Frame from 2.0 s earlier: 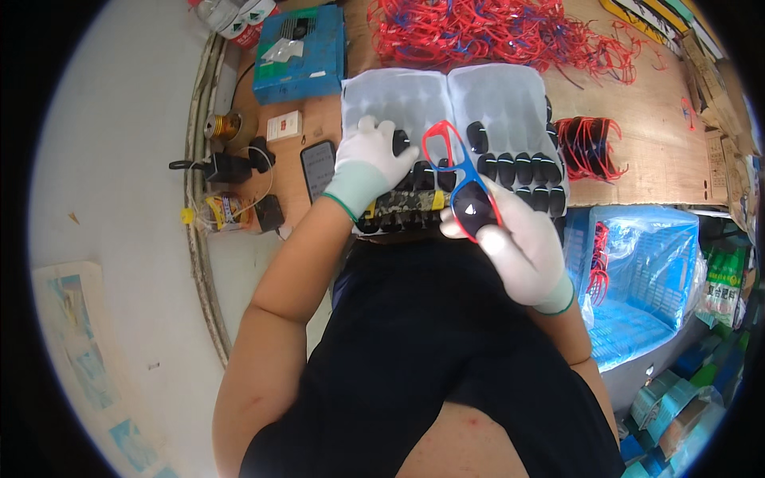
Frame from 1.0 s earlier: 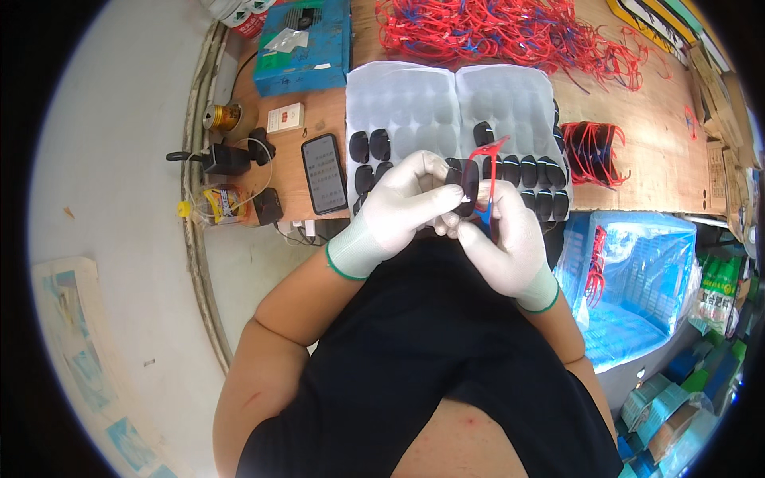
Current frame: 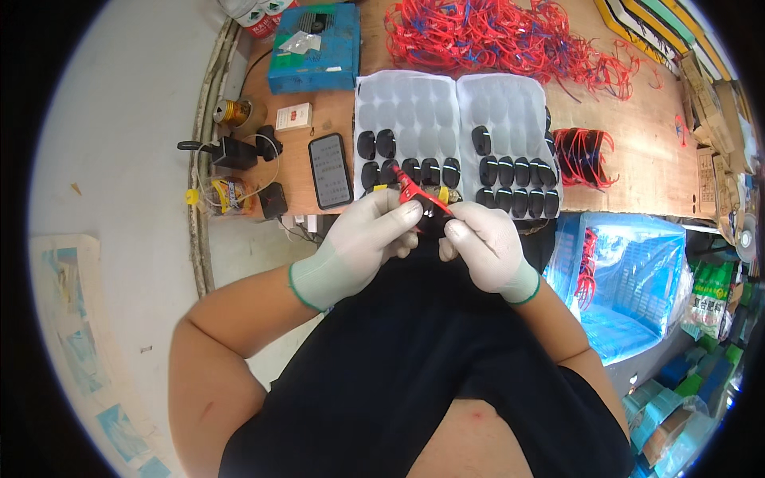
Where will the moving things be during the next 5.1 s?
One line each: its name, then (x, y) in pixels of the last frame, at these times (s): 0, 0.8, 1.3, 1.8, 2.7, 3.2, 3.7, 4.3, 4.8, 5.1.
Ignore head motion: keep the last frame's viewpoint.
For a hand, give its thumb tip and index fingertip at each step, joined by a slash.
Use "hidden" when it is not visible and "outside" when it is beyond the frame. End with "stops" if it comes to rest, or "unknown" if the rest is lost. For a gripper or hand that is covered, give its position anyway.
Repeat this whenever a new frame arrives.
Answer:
red and blue sunglasses frame: (427, 203) (455, 209) (445, 201) (442, 203) (446, 183) (449, 182) (473, 172) (594, 158) (604, 157) (604, 157)
red and blue sunglasses frame: hidden hidden hidden hidden hidden hidden hidden hidden (344, 55) (434, 144)
dark sunglass lens: (430, 216) (451, 216) (442, 210) (436, 209) (440, 183) (443, 182) (470, 178) hidden hidden hidden
left hand: (416, 201)/(422, 213) (436, 210)/(450, 209) (435, 210)/(440, 206) (436, 204)/(433, 208) (434, 207)/(441, 207) (433, 204)/(439, 206) (466, 188)/(468, 182) (367, 12)/(369, 15) (350, 60)/(353, 49) (436, 171)/(449, 144)
right hand: (453, 222)/(443, 224) (468, 229)/(461, 225) (463, 226)/(463, 238) (447, 237)/(450, 235) (450, 215)/(450, 214) (448, 213)/(452, 203) (479, 203)/(494, 206) (601, 159)/(598, 164) (601, 149)/(602, 143) (477, 151)/(485, 143)

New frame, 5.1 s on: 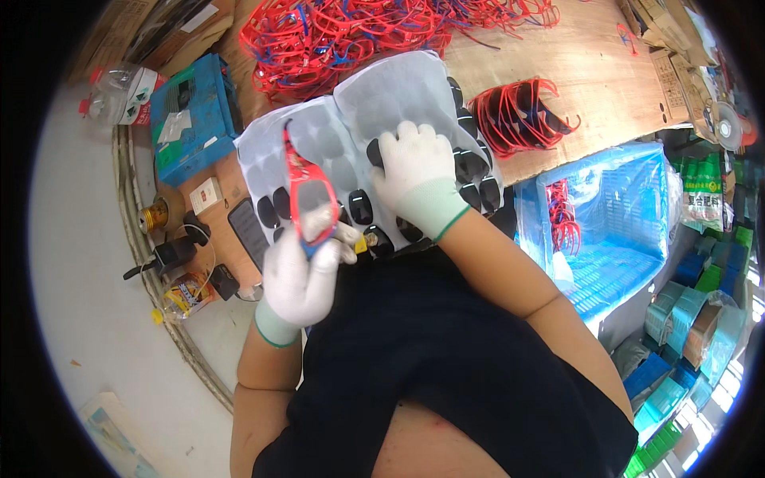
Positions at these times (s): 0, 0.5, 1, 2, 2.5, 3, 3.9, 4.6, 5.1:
red and blue sunglasses frame: (311, 215) (354, 261) (355, 297) (351, 284) (353, 275) (340, 270) (350, 273) (359, 253) (353, 252)
dark sunglass lens: (377, 153) (363, 286) (351, 313) (341, 304) (347, 296) (352, 297) hidden hidden hidden
dark sunglass lens: (268, 212) (268, 212) (268, 212) (268, 212) (268, 212) (273, 201) (347, 289) (362, 262) (358, 255)
left hand: (325, 243)/(328, 206) (344, 282)/(351, 266) (352, 325)/(362, 314) (350, 320)/(355, 284) (359, 316)/(352, 283) (281, 204)/(260, 211) (314, 286)/(348, 279) (334, 248)/(347, 248) (332, 268)/(342, 265)
right hand: (385, 166)/(392, 152) (390, 268)/(365, 246) (379, 281)/(360, 281) (369, 301)/(369, 309) (369, 296)/(374, 282) (386, 297)/(384, 292) (374, 299)/(360, 299) (379, 280)/(371, 273) (370, 276)/(368, 276)

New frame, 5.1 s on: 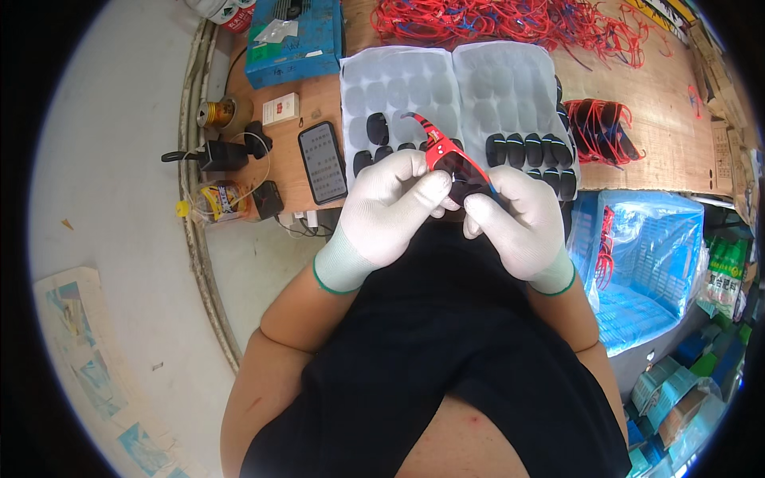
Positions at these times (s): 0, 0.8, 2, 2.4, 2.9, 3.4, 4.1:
red and blue sunglasses frame: (464, 171) (479, 70) (527, 129) (616, 130) (612, 132) (603, 126) (621, 131)
dark sunglass lens: (461, 179) (464, 92) (598, 105) hidden hidden hidden hidden
left hand: (441, 178)/(446, 182) (453, 93)/(462, 117) (536, 129)/(539, 129) (477, 125)/(482, 126) (507, 152)/(512, 155) (505, 156)/(509, 158) outside/(389, 10)
right hand: (473, 199)/(466, 203) (475, 111)/(484, 121) (577, 147)/(571, 136) (624, 126)/(621, 128) (618, 126)/(610, 134) (612, 110)/(605, 117) (564, 139)/(568, 126)

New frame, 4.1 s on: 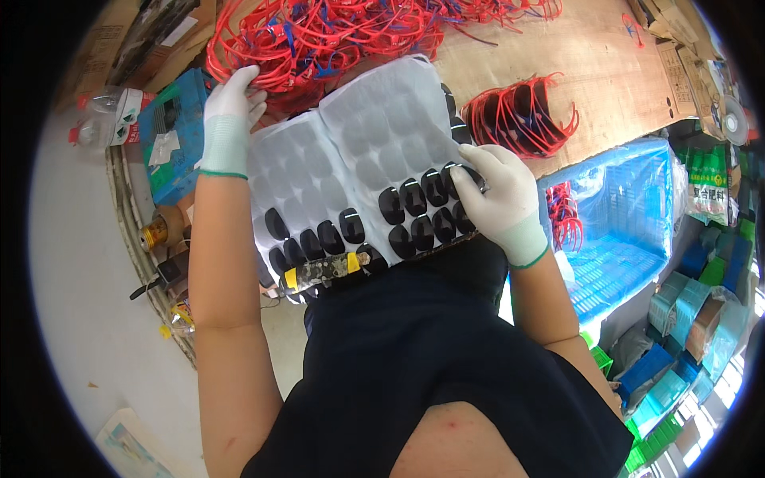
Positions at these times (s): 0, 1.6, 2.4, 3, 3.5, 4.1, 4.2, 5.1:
red and blue sunglasses frame: hidden (247, 282) (279, 264) (302, 193) (417, 63) (387, 100) (390, 101) (402, 60)
thin white liner sheet: (397, 146) (397, 146) (397, 146) (391, 151) (410, 165) (413, 172) (412, 171) (428, 162)
left hand: (250, 63)/(251, 76) (257, 301)/(252, 278) (290, 288)/(288, 264) (324, 217)/(316, 187) (421, 122)/(416, 61) (399, 154)/(398, 84) (402, 155)/(401, 87) (438, 100)/(396, 38)
right hand: (465, 167)/(469, 147) (472, 178)/(485, 158) (474, 157)/(483, 140) (439, 190)/(442, 158) (473, 184)/(487, 157) (471, 182)/(479, 163) (474, 172)/(482, 154) (501, 157)/(505, 155)

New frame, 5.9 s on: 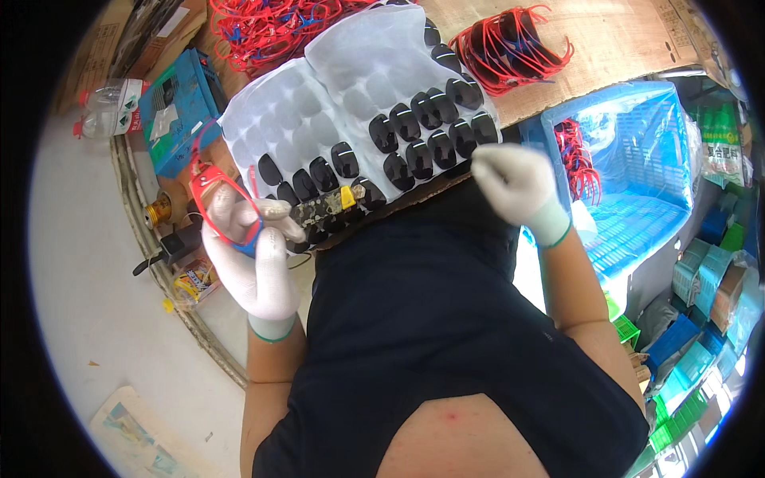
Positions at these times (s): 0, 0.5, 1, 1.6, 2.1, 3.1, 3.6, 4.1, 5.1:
red and blue sunglasses frame: (233, 221) (262, 233) (265, 236) (346, 235) (349, 239) (342, 219) (316, 233) (361, 264) (176, 187)
dark sunglass lens: hidden hidden hidden (466, 167) (465, 167) (383, 237) (375, 238) (371, 272) (181, 195)
left hand: (269, 233)/(225, 185) (292, 247)/(252, 200) (292, 251)/(257, 208) (357, 264)/(349, 218) (365, 266)/(353, 221) (377, 255)/(336, 198) (354, 264)/(311, 216) (376, 305)/(370, 293) (207, 231)/(168, 168)
right hand: (478, 165)/(478, 156) (469, 184)/(472, 181) (472, 183)/(474, 179) (473, 183)/(473, 168) (474, 183)/(473, 171) (416, 240)/(367, 225) (387, 248)/(362, 217) (372, 264)/(373, 271) (202, 202)/(227, 214)

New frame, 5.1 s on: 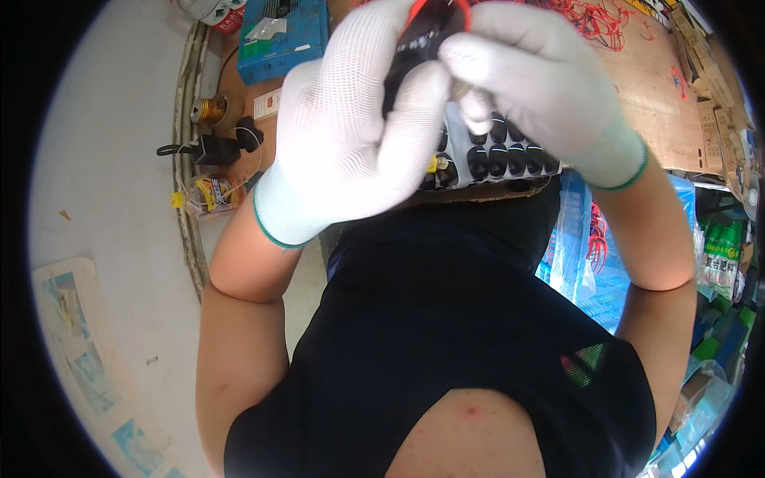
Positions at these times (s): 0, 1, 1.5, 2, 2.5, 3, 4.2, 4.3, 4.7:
red and blue sunglasses frame: (428, 30) (494, 154) (493, 124) (474, 156) (513, 142) (473, 157) (441, 170) (447, 165) (479, 161)
dark sunglass lens: (365, 111) (365, 111) (361, 113) (436, 153) (444, 163) (453, 174) (433, 181) (436, 174) (473, 163)
dark sunglass lens: (424, 38) (493, 172) (499, 161) hidden hidden hidden hidden hidden hidden
left hand: (423, 77)/(427, 16) (454, 194)/(481, 155) (370, 118)/(344, 109) (430, 151)/(430, 131) (395, 179)/(392, 157) (430, 182)/(437, 154) (427, 167)/(431, 165) (431, 174)/(439, 164) (470, 182)/(472, 182)
right hand: (448, 54)/(443, 80) (490, 180)/(499, 136) (502, 186)/(499, 116) (474, 195)/(467, 162) (498, 170)/(500, 154) (467, 198)/(467, 195) (453, 196)/(462, 196) (459, 193)/(470, 192) (475, 189)/(475, 182)

